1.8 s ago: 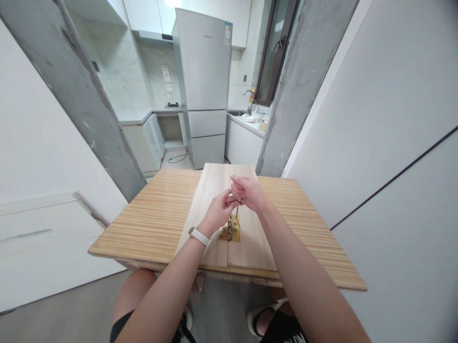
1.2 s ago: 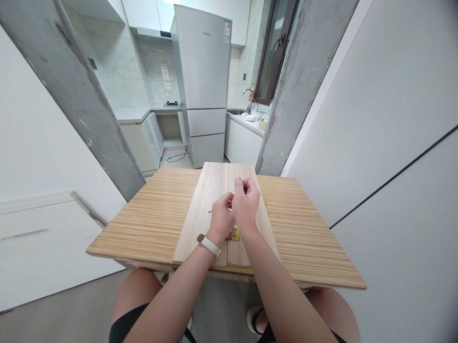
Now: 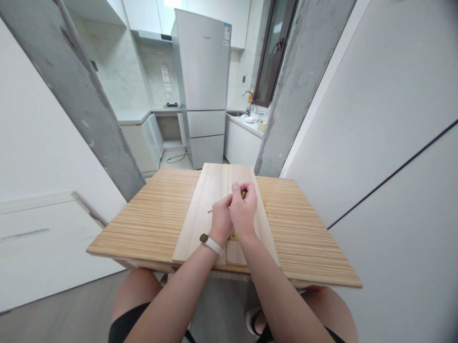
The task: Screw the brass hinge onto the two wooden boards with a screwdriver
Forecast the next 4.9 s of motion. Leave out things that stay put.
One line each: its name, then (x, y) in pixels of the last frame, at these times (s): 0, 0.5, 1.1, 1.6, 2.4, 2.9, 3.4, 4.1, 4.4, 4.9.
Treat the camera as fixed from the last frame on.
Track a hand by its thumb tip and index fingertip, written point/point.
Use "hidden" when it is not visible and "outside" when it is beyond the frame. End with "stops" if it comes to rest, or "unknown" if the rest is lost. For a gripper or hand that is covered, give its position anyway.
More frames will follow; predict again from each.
yellow and black screwdriver: (243, 196) (236, 207) (238, 203) (235, 207) (237, 196) (235, 208) (238, 204) (237, 205) (237, 206) (238, 200)
right hand: (237, 183)/(239, 193) (225, 184)/(241, 198) (236, 182)/(237, 184) (234, 174)/(238, 193) (230, 186)/(233, 184) (232, 178)/(235, 194) (229, 180)/(240, 193) (239, 180)/(236, 190) (236, 171)/(241, 190) (242, 179)/(241, 181)

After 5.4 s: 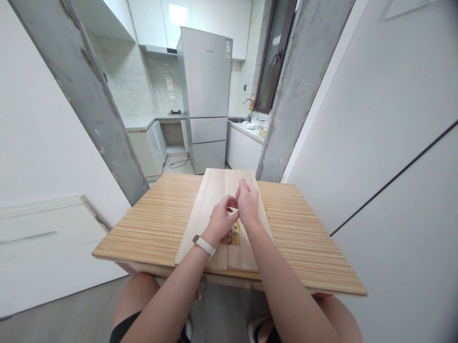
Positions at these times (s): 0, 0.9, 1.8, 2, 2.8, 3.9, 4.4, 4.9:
yellow and black screwdriver: (238, 212) (244, 203) (249, 208) (267, 221) (245, 213) (224, 208) (224, 211) (223, 206)
left hand: (241, 211)/(239, 204) (241, 207)/(243, 206) (230, 211)/(233, 211) (214, 207)/(216, 207) (206, 220)/(208, 218) (200, 231)/(203, 231) (210, 224)/(212, 221) (229, 211)/(232, 204)
right hand: (241, 179)/(241, 195) (237, 192)/(242, 190) (251, 180)/(250, 200) (271, 196)/(269, 217) (249, 191)/(246, 209) (230, 182)/(226, 199) (220, 186)/(227, 199) (221, 185)/(221, 198)

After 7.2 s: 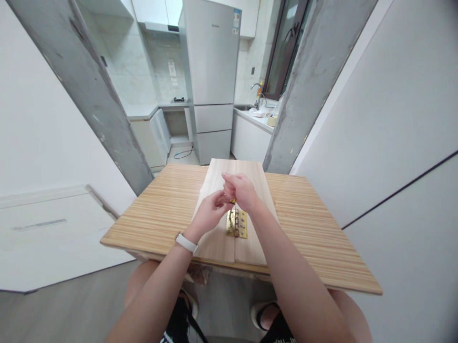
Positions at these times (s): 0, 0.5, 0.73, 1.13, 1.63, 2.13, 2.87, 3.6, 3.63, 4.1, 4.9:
yellow and black screwdriver: (233, 202) (227, 200) (234, 189) (231, 212) (232, 200) (231, 191) (226, 201) (233, 192) (233, 192) (230, 202) (229, 197)
left hand: (234, 206)/(235, 199) (232, 203)/(233, 199) (230, 204)/(234, 206) (231, 207)/(233, 200) (235, 203)/(238, 197) (228, 208)/(231, 213) (232, 205)/(235, 202) unknown
right hand: (222, 173)/(236, 190) (219, 176)/(223, 186) (225, 175)/(227, 183) (225, 169)/(231, 187) (221, 174)/(237, 187) (222, 179)/(226, 184) (208, 181)/(228, 189) (224, 180)/(228, 183) (224, 181)/(228, 184) (222, 170)/(232, 189) (232, 173)/(233, 179)

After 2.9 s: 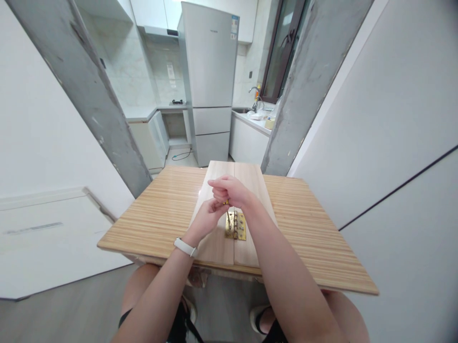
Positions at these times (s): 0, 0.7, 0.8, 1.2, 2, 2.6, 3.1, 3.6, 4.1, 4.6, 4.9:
yellow and black screwdriver: (226, 203) (233, 194) (233, 194) (230, 204) (229, 199) (229, 200) (230, 202) (231, 192) (231, 209) (227, 200) (229, 192)
right hand: (209, 183)/(229, 191) (224, 182)/(228, 185) (224, 182)/(228, 186) (222, 172)/(232, 190) (232, 175)/(233, 181) (227, 178)/(229, 195) (217, 180)/(234, 190) (220, 183)/(225, 185) (223, 179)/(235, 192) (213, 180)/(223, 191) (219, 181)/(223, 183)

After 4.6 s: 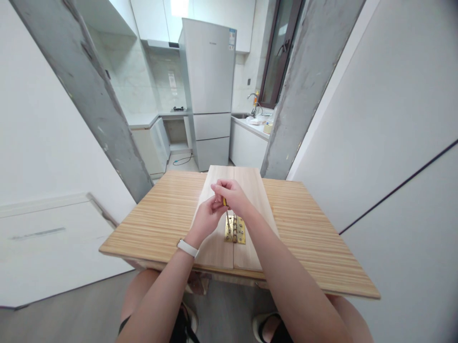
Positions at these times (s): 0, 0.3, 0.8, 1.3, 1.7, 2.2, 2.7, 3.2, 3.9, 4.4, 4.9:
yellow and black screwdriver: (225, 204) (227, 196) (227, 214) (227, 202) (230, 196) (225, 211) (228, 200) (229, 215) (227, 207) (227, 211) (228, 202)
left hand: (229, 207)/(229, 200) (226, 210)/(229, 209) (229, 213)/(231, 205) (231, 206)/(232, 201) (227, 209)/(229, 209) (230, 211)/(230, 201) (232, 207)/(232, 202) (231, 212)/(231, 205) (229, 208)/(230, 203) (230, 210)/(228, 202) (233, 208)/(231, 200)
right hand: (211, 184)/(221, 195) (217, 185)/(221, 188) (220, 178)/(229, 195) (216, 182)/(222, 191) (223, 185)/(228, 189) (209, 181)/(221, 196) (224, 180)/(228, 184) (219, 181)/(229, 199) (221, 182)/(224, 184) (221, 174)/(227, 194) (220, 178)/(222, 187)

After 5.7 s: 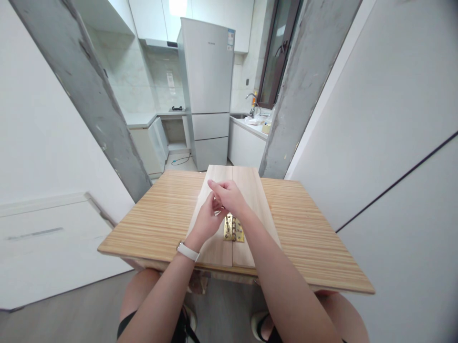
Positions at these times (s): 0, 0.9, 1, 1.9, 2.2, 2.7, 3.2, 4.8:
yellow and black screwdriver: (225, 210) (226, 196) (224, 196) (227, 200) (229, 199) (235, 194) (264, 212) (249, 211)
small dark screw: (228, 229) hidden hidden hidden (228, 227) (225, 212) (211, 206) (212, 207)
right hand: (209, 180)/(221, 197) (214, 190)/(220, 193) (214, 185)/(219, 198) (222, 197)/(225, 192) (226, 196)/(225, 187) (237, 193)/(233, 182) (269, 210)/(271, 202) (254, 191)/(254, 206)

